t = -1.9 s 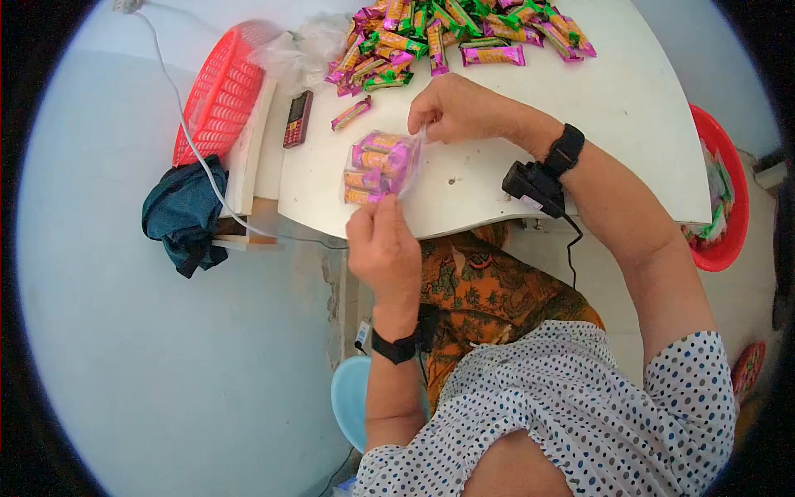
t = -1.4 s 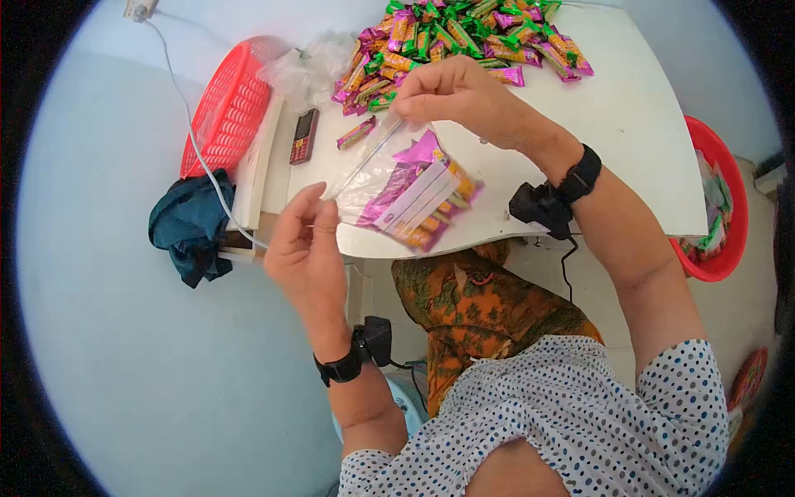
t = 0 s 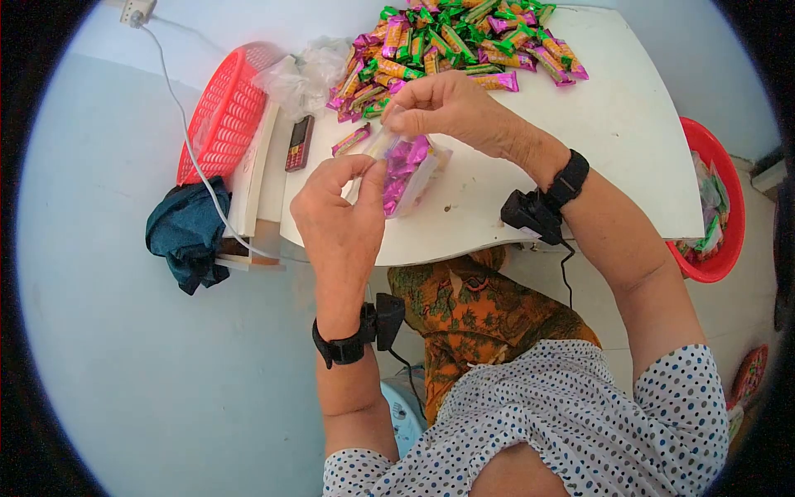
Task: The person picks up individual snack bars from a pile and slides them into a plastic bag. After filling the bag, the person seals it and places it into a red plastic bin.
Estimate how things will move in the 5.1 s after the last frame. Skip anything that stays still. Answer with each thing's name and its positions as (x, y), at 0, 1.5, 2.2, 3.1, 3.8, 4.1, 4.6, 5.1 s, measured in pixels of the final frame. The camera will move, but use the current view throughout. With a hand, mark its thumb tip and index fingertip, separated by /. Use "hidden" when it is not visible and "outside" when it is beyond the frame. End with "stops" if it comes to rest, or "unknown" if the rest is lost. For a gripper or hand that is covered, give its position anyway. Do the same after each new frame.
clear zip bag of purple snack bars: (407, 174) (406, 173) (421, 183) (392, 227) (580, 286) (705, 213) (681, 227) (675, 235)
left hand: (377, 165)/(367, 164) (345, 198)/(327, 167) (374, 167)/(371, 175) (374, 207)/(369, 204) (509, 254)/(509, 245) (499, 210)/(497, 214) (491, 200)/(491, 212) (496, 206)/(494, 219)
right hand: (390, 128)/(388, 129) (394, 116)/(393, 124) (387, 119)/(392, 132) (408, 189)/(372, 172) (575, 256)/(575, 259) (744, 213)/(734, 207) (703, 202)/(695, 205) (682, 214)/(688, 217)

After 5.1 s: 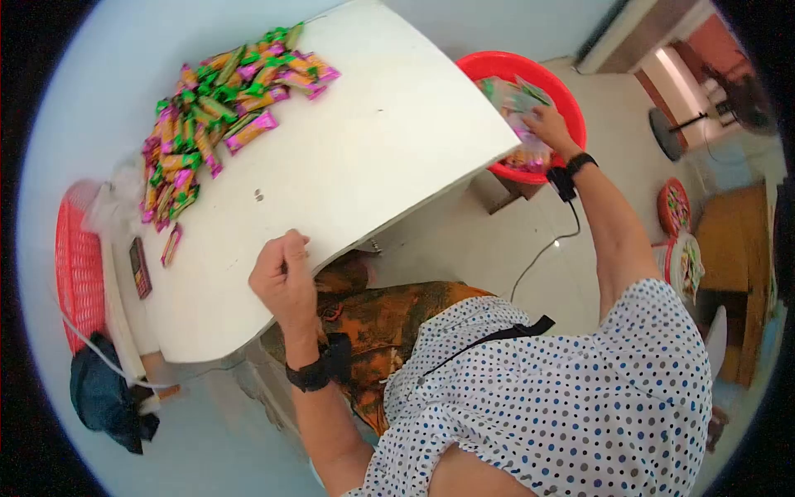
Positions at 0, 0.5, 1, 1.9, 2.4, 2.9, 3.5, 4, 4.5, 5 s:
clear zip bag of purple snack bars: (527, 139) (524, 151) (544, 119) stops
pile of purple and green snack bars: (214, 114) (214, 114) (214, 114) (214, 114) (214, 114) (220, 110) (230, 108) (243, 119) (240, 129) (242, 128)
heap of empty clear plastic bags: (118, 201) (118, 201) (118, 201) (118, 201) (118, 201) (118, 201) (118, 201) (118, 201) (118, 201) (114, 181)
right hand: (523, 116)/(533, 115) (515, 134)/(515, 129) (402, 47)/(397, 50) (314, 19)/(314, 26) (311, 20)/(306, 29) (309, 33)/(310, 37) (305, 34)/(306, 38) stops

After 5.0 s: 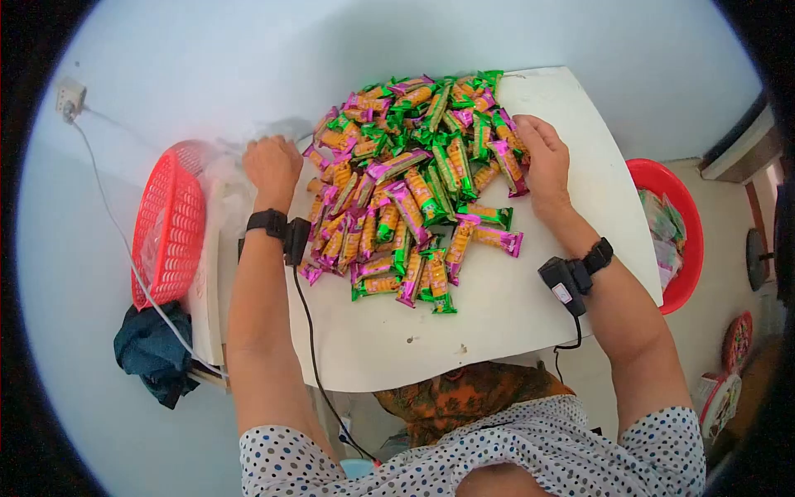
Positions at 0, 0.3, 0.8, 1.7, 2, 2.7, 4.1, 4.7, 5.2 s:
pile of purple and green snack bars: (416, 176) (421, 176) (430, 182) (418, 191) (429, 192) (418, 187) (427, 178) (396, 196) (396, 196)
clear zip bag with white label: hidden hidden hidden hidden hidden (269, 167) (269, 173) (240, 303) (285, 369)
heap of empty clear plastic bags: (246, 174) (273, 175) (273, 175) (273, 175) (273, 175) (258, 177) (257, 181) (233, 243) (233, 243)
left hand: (293, 144)/(282, 152) (335, 102)/(333, 108) (373, 119)/(369, 121) (322, 241)/(316, 216) (355, 216)/(344, 195) (288, 187)/(267, 185) (289, 195)/(284, 192) (250, 352)/(274, 341) (298, 402)/(307, 366)
right hand: (520, 123)/(515, 120) (523, 121)/(520, 115) (515, 118)/(512, 113) (502, 119)/(502, 111) (498, 117)/(498, 108) (426, 353)/(397, 337) (435, 284)/(417, 271) (389, 374)/(363, 336) (295, 365)/(300, 358)

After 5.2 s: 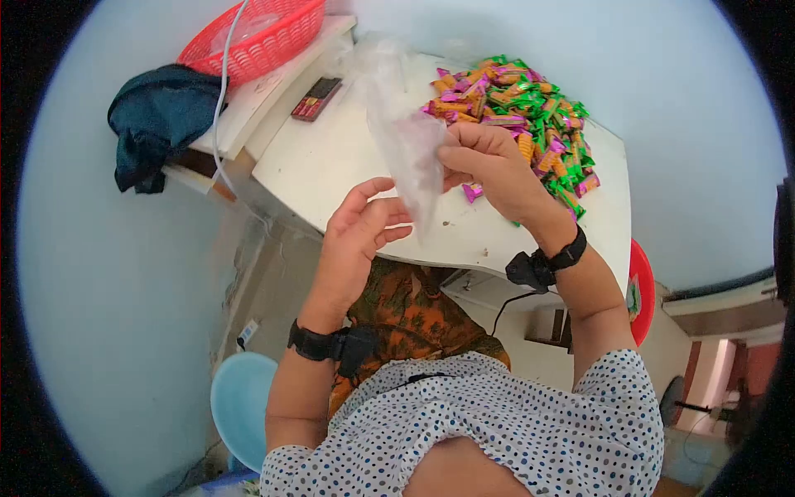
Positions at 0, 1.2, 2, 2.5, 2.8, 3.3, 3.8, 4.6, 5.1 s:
clear zip bag with white label: (410, 155) (395, 165) (392, 194) (378, 188) (379, 186) (392, 169) (362, 157) (382, 163) (384, 166)
green-wrapped snack bar: (425, 196) (425, 196) (425, 196) (425, 196) (425, 196) (425, 196) (425, 196) (444, 186) (466, 190)
left hand: (378, 199)/(392, 182) (330, 167)/(346, 166) (334, 201)/(346, 188) (330, 210)/(327, 193) (345, 189)/(331, 174) (389, 193)/(387, 185) (363, 173)/(360, 164) (403, 186)/(400, 182) (405, 184)/(403, 180)
right hand: (440, 150)/(431, 155) (424, 165)/(433, 160) (431, 151)/(435, 150) (429, 157)/(429, 158) (424, 167)/(426, 172) (418, 183)/(424, 183) (463, 150)/(464, 146) (464, 185)/(459, 175) (477, 206)/(481, 196)

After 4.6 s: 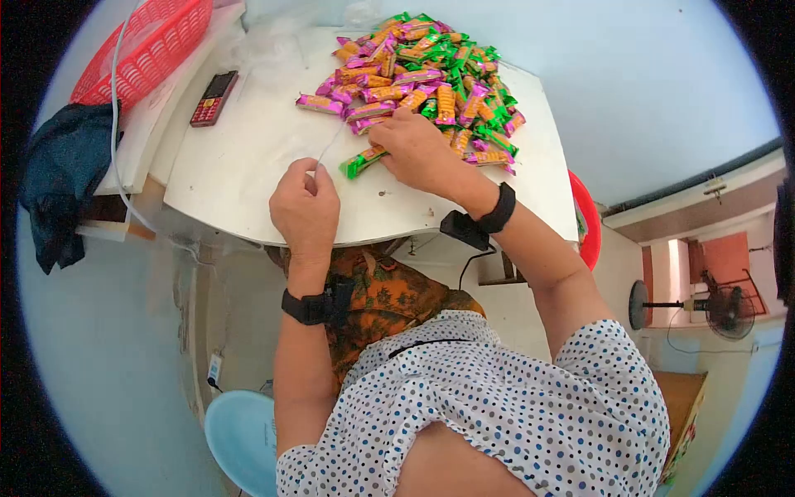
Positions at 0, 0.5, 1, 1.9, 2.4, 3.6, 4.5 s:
clear zip bag with white label: (292, 149) (295, 153) (292, 152) (309, 151) (311, 162) (330, 169) (322, 173)
green-wrapped snack bar: (364, 159) (391, 159) (382, 168) (369, 172) (334, 173) (296, 192) (293, 193)
green-wrapped snack bar: (461, 142) (461, 142) (461, 142) (461, 142) (461, 142) (457, 144) (376, 185)
left hand: (320, 169)/(315, 166) (322, 166)/(319, 163) (321, 166)/(318, 163) (333, 164)/(327, 160) (346, 175)/(342, 167) (352, 179)/(349, 175) (350, 178)/(346, 174)
right hand: (386, 154)/(378, 144) (404, 173)/(406, 161) (397, 182)/(395, 165) (389, 164)/(375, 166) (356, 189)/(343, 178) (440, 179)/(441, 160) (394, 187)/(390, 178)

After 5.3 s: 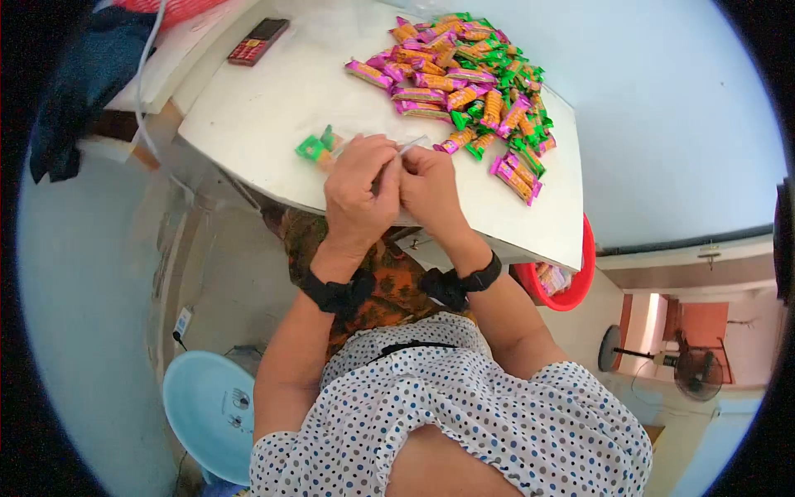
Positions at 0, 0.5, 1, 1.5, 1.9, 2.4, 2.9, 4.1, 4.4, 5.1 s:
green-wrapped snack bar: (319, 155) (319, 156) (318, 157) (318, 157) (315, 158) (316, 158) (327, 155) (331, 144) (326, 141) (321, 137)
green-wrapped snack bar: (340, 145) (341, 145) (339, 147) (338, 144) (329, 134) (327, 133) (336, 131) (358, 131) (350, 127) (347, 127)
green-wrapped snack bar: (481, 144) (473, 148) (494, 154) (423, 164) (415, 141) (388, 130) (366, 128) (374, 128) (366, 125) (363, 123)
left hand: (392, 158)/(392, 150) (392, 157)/(393, 147) (393, 157)/(391, 148) (392, 157)/(391, 148) (392, 157)/(391, 149) (392, 158)/(391, 147) (406, 168)/(409, 159) (345, 191)/(353, 174) (348, 189)/(354, 177) (378, 164)/(382, 156)
right hand: (388, 163)/(389, 171) (470, 152)/(472, 139) (486, 164)/(499, 151) (441, 173)/(443, 162) (435, 154)/(437, 148) (407, 146)/(408, 141) (407, 150)/(405, 139) (393, 168)/(397, 149) (397, 164)/(389, 144) (449, 143)/(452, 120)

